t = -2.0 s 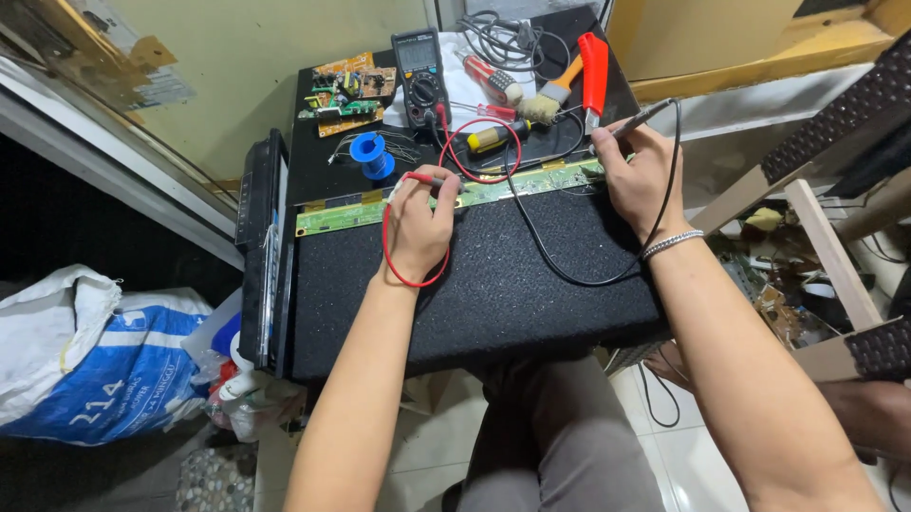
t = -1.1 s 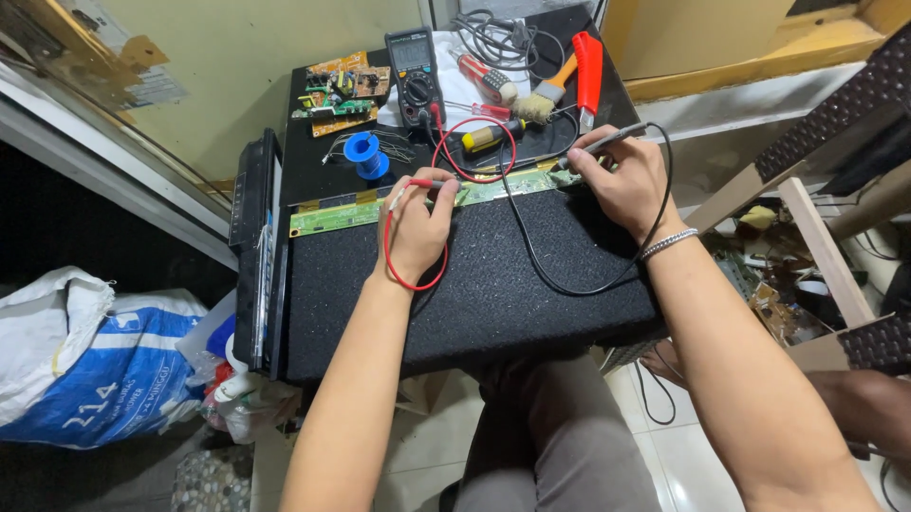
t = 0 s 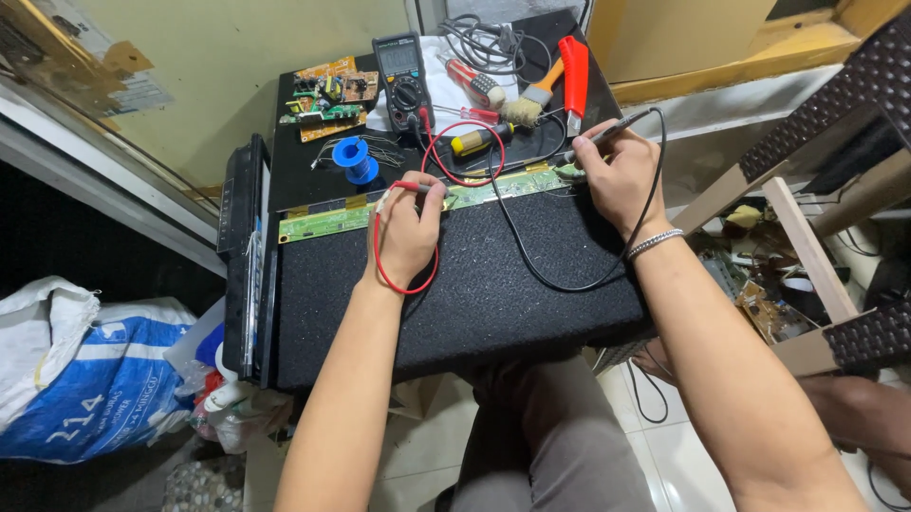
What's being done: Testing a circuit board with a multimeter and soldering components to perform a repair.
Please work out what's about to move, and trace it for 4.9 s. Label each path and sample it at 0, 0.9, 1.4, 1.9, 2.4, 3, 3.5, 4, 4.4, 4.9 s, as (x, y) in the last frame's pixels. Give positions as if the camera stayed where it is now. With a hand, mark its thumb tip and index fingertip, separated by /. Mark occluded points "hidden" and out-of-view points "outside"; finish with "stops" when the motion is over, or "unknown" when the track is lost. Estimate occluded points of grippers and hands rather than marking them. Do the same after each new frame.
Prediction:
multimeter probe with red lead: (421, 188) (419, 188) (420, 189) (416, 187) (410, 185) (409, 186) (347, 178) (234, 244) (232, 248) (238, 242)
multimeter probe with black lead: (608, 134) (640, 123) (661, 122) (651, 119) (661, 118) (678, 117) (653, 128) (632, 123) (675, 136) (667, 141)
left hand: (440, 187)/(438, 191) (439, 188)/(437, 191) (440, 188)/(438, 191) (435, 184)/(434, 185) (429, 182)/(426, 186) (428, 185)/(426, 191) (363, 169)/(372, 170) (243, 232)/(255, 234) (243, 232)/(253, 240) (255, 231)/(255, 236)
right hand: (580, 138)/(578, 144) (611, 127)/(609, 141) (637, 122)/(631, 138) (625, 117)/(623, 139) (647, 112)/(638, 138) (653, 119)/(649, 145) (649, 112)/(656, 139) (641, 112)/(634, 124) (666, 125)/(667, 134) (657, 131)/(659, 138)

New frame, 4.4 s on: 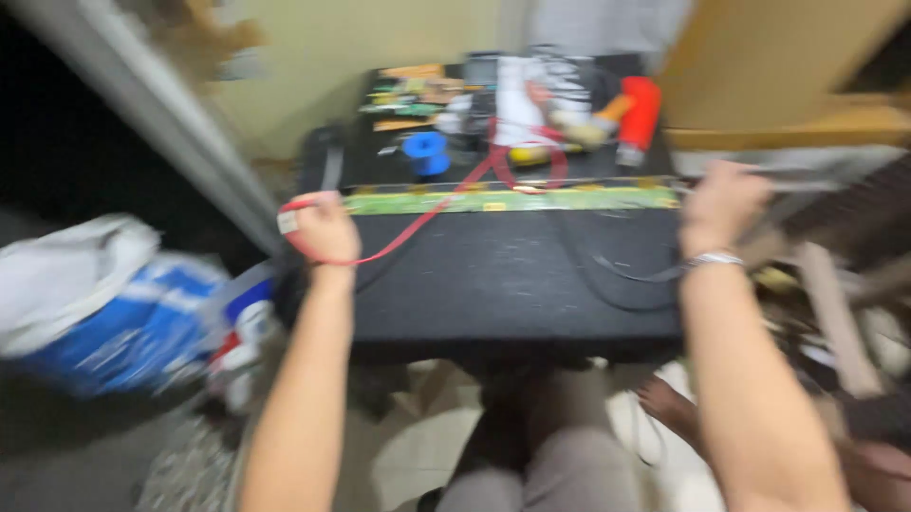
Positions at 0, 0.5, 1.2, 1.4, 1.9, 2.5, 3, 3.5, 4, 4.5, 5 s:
multimeter probe with red lead: (310, 205) (317, 201) stops
multimeter probe with black lead: (729, 179) (722, 180) (726, 172) (719, 157) (678, 160) (681, 157) (683, 159) (661, 180) (689, 151) (679, 154) (688, 154)
right hand: (722, 167)/(721, 176) (714, 170)/(714, 178) (717, 167)/(715, 178) (690, 155)/(678, 167) (654, 161)/(654, 170) (650, 162)/(655, 177) (659, 159)/(665, 173) (665, 156)/(672, 181) (655, 158)/(661, 172) (645, 161)/(650, 171) (652, 162)/(653, 173)

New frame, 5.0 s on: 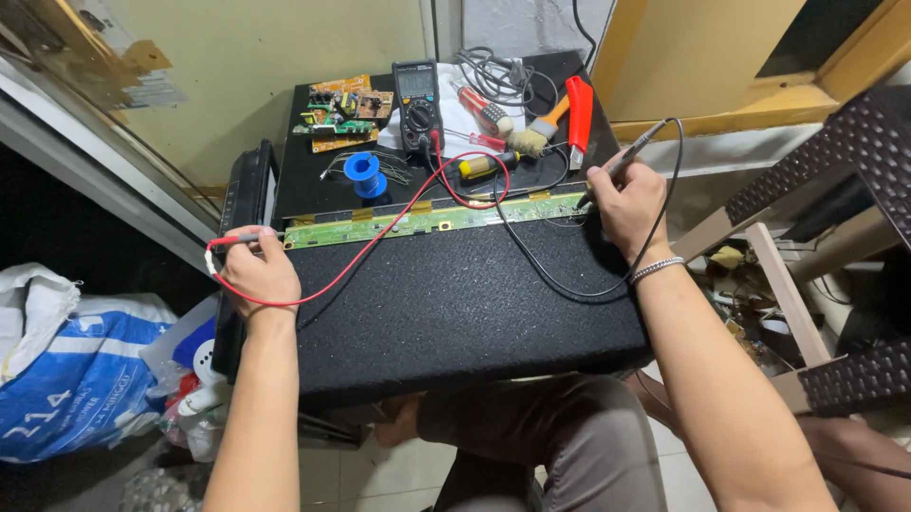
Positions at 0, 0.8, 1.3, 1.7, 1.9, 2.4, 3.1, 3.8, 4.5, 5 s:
multimeter probe with black lead: (623, 159) (609, 167) (604, 171) stops
right hand: (590, 170)/(593, 180) (576, 180)/(585, 185) (568, 183)/(576, 183) (567, 182)/(573, 183) (566, 182)/(572, 183) (571, 180)/(577, 184) (573, 176)/(579, 176) (569, 178)/(575, 180) (571, 175)/(577, 177) (579, 171)/(584, 172)

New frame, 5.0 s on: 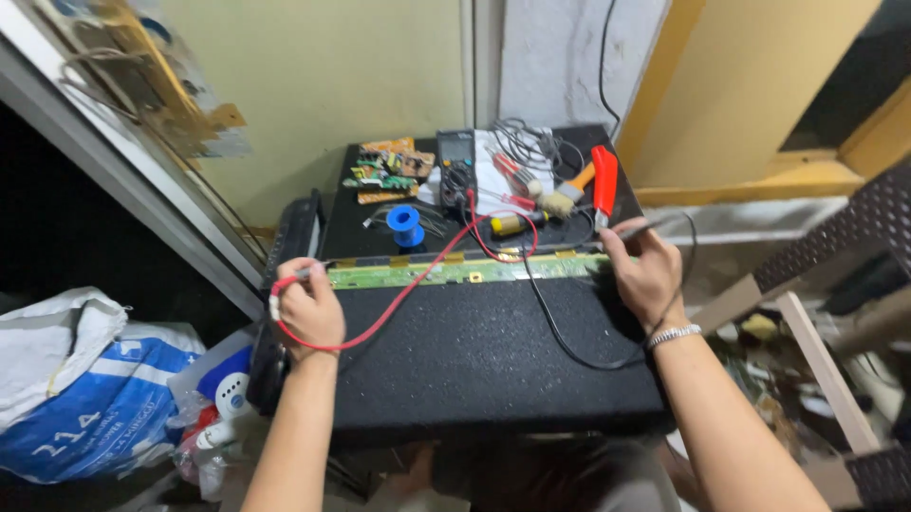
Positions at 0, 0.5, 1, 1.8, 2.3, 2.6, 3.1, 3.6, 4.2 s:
left hand: (320, 269)/(316, 266) (315, 272)/(314, 267) (305, 280)/(312, 282) (311, 281)/(310, 289) (308, 281)/(307, 287) stops
right hand: (605, 233)/(610, 235) (618, 229)/(619, 234) (621, 228)/(623, 234) (622, 229)/(620, 237) (598, 242)/(602, 242) (593, 244)/(596, 242) (589, 240)/(594, 236) (594, 244)/(597, 244) (590, 245)/(592, 243)

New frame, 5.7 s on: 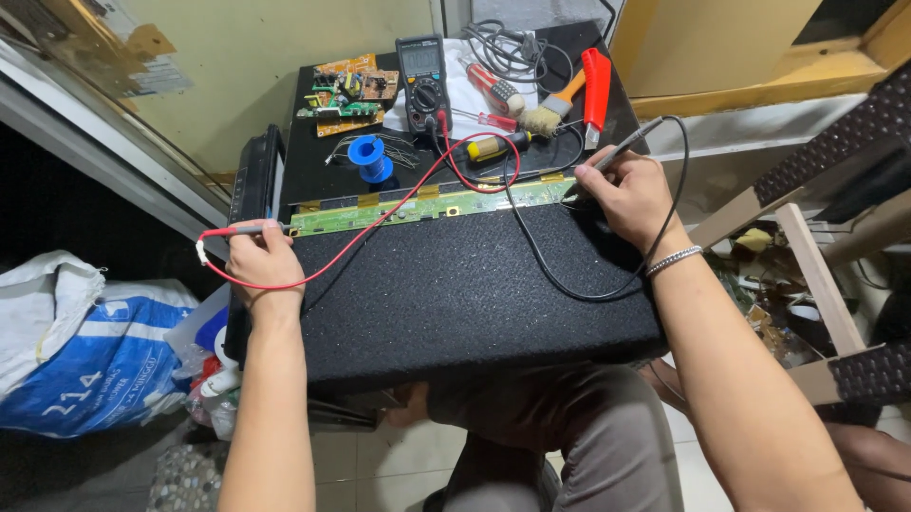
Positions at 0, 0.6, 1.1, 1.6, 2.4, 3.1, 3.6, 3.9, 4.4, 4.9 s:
multimeter probe with black lead: (615, 152) (617, 150) (617, 151) (618, 151) (658, 140) (641, 143) (639, 143) (640, 143) (666, 138) (648, 140)
right hand: (581, 169)/(581, 170) (580, 167)/(580, 168) (580, 167)/(580, 166) (581, 166)/(581, 167) (626, 154)/(623, 160) (606, 158)/(607, 166) (605, 157)/(606, 165) (606, 158)/(608, 165) (634, 148)/(631, 157) (617, 154)/(618, 163)

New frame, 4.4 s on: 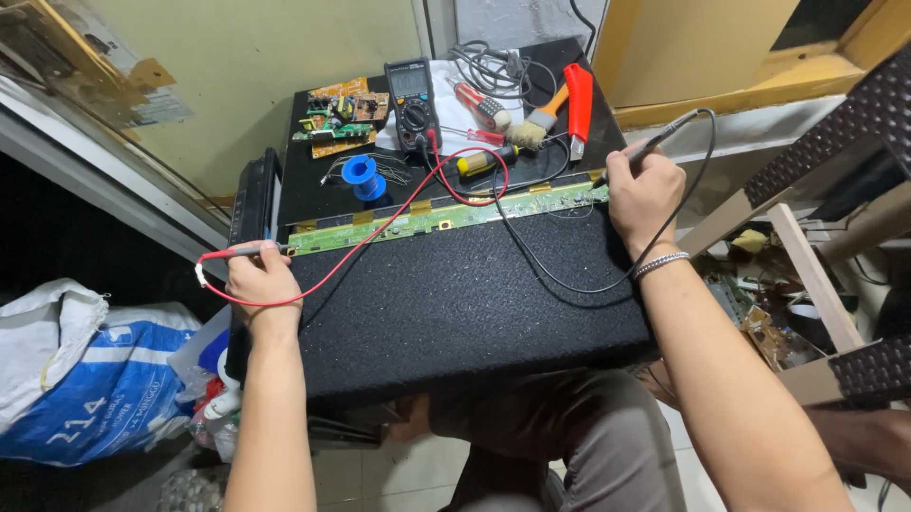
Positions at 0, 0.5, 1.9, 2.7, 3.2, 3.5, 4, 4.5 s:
multimeter probe with black lead: (648, 146) (631, 150) (639, 144) (681, 143) (682, 143) (683, 144) (673, 140) (677, 140)
right hand: (618, 158)/(616, 167) (602, 164)/(604, 172) (606, 160)/(608, 174) (651, 153)/(646, 165) (650, 155)/(648, 168) (648, 151)/(647, 168) (637, 152)/(634, 165) (644, 150)/(641, 166)

